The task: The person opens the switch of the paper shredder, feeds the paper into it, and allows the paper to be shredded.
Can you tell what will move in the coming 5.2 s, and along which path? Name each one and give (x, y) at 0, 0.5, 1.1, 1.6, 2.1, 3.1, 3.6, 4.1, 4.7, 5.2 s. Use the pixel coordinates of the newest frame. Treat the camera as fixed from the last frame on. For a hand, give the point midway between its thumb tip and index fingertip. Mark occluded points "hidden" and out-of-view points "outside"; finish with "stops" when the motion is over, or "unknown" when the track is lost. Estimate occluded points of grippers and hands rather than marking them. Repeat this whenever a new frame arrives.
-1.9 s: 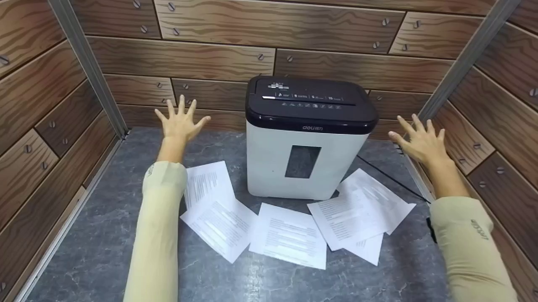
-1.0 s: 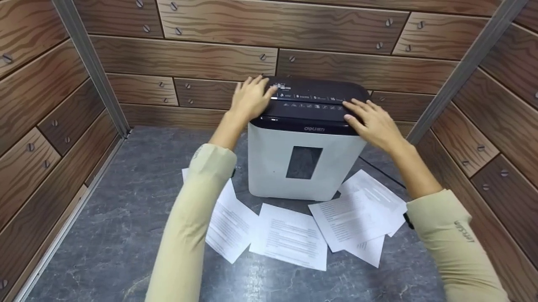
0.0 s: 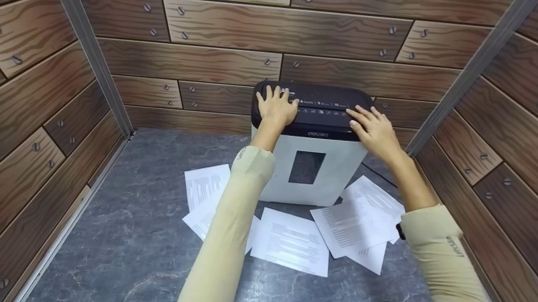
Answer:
printed white paper sheet: (351, 226) (351, 226) (351, 226) (351, 226) (351, 226) (351, 226) (351, 226) (356, 221) (343, 204) (334, 193)
left hand: (299, 100) (300, 100) (301, 101) (301, 100) (300, 101) (295, 153) (299, 221) (314, 226) (312, 214) (303, 204)

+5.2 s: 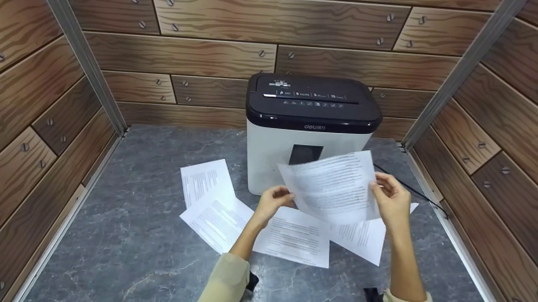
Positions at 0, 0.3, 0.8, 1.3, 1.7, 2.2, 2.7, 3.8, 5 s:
printed white paper sheet: (331, 188) (326, 179) (323, 176) (320, 175) (317, 175) (319, 165) (326, 140) (357, 73) (345, 76)
left hand: (301, 198) (289, 187) (284, 179) (281, 172) (278, 171) (279, 164) (281, 143) (297, 83) (292, 88)
right hand: (377, 182) (378, 181) (376, 178) (373, 177) (367, 182) (374, 169) (386, 145) (420, 78) (407, 77)

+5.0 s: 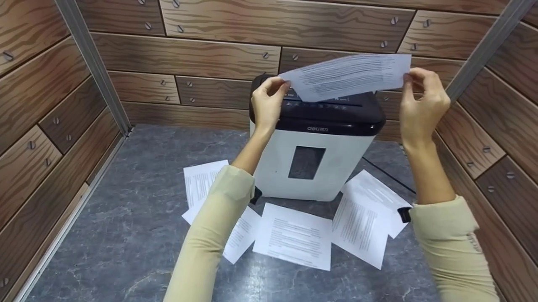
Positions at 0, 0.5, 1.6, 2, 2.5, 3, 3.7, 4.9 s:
printed white paper sheet: (349, 77) (338, 88) (331, 91) (330, 93) (330, 93) (330, 93) (330, 93) hidden
left hand: (296, 89) (292, 89) (284, 103) (299, 120) stops
right hand: (411, 80) (399, 91) (385, 97) (365, 127) (363, 130) unknown

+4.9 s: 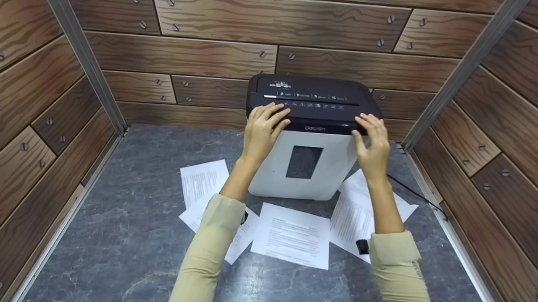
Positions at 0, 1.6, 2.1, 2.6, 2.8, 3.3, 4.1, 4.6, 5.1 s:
printed white paper sheet: (292, 236) (292, 236) (292, 236) (292, 236) (292, 236) (292, 237) (293, 229) (300, 198) (303, 195)
right hand: (360, 129) (360, 129) (361, 129) (361, 132) (359, 150) (319, 221) (323, 210) (339, 194) (347, 198)

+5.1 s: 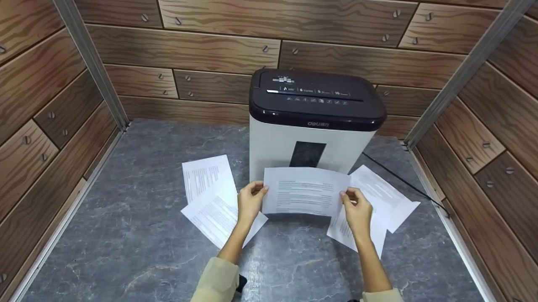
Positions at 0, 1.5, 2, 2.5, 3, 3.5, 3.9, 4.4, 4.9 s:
printed white paper sheet: (305, 191) (333, 125) (333, 93) (331, 89) (328, 91) (327, 94) (324, 93) (320, 87) (320, 87)
left hand: (274, 188) (282, 121) (285, 91) (284, 89) (283, 92) (283, 98) (283, 100) (282, 102) (294, 114)
right hand: (349, 194) (395, 130) (391, 103) (382, 100) (378, 103) (373, 108) (371, 110) (372, 110) (365, 120)

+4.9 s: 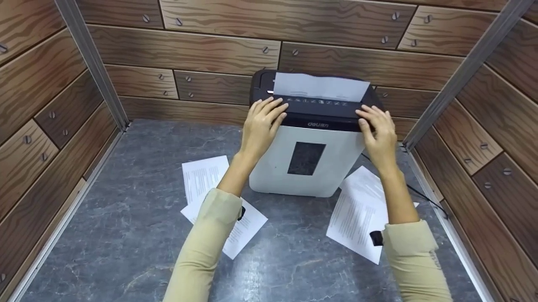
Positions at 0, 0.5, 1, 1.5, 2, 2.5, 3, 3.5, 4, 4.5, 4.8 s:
right hand: (364, 121) (364, 121) (364, 122) (364, 122) (364, 122) (364, 122) (364, 122) (364, 122) (364, 122) (362, 131) (322, 164)

